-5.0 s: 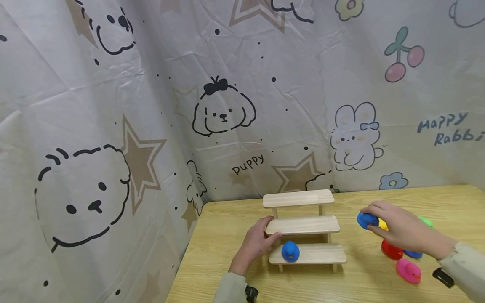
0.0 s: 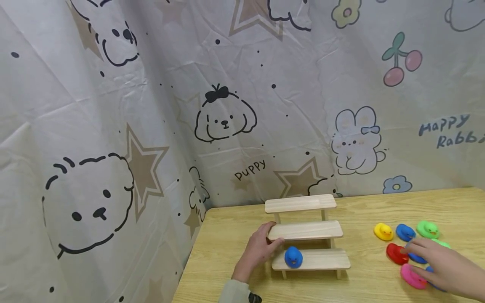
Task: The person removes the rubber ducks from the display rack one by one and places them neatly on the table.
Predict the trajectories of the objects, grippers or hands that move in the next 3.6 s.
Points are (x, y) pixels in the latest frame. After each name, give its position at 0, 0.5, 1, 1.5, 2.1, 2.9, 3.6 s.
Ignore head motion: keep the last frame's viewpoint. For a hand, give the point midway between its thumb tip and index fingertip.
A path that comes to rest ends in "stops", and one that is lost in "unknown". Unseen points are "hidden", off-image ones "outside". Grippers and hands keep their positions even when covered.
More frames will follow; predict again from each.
blue rubber duck: (293, 258) (293, 258) (293, 258) (293, 258) (291, 255) (320, 249) (401, 232)
right hand: (397, 261) (362, 246) (332, 247) (295, 254) (285, 254) (316, 250) (394, 237)

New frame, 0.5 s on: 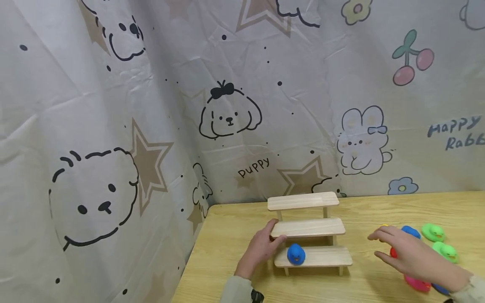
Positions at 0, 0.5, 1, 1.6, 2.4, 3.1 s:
blue rubber duck: (296, 254) (296, 254) (296, 254) (294, 254) (323, 249) (407, 234)
right hand: (366, 247) (335, 247) (297, 254) (287, 253) (319, 250) (400, 239)

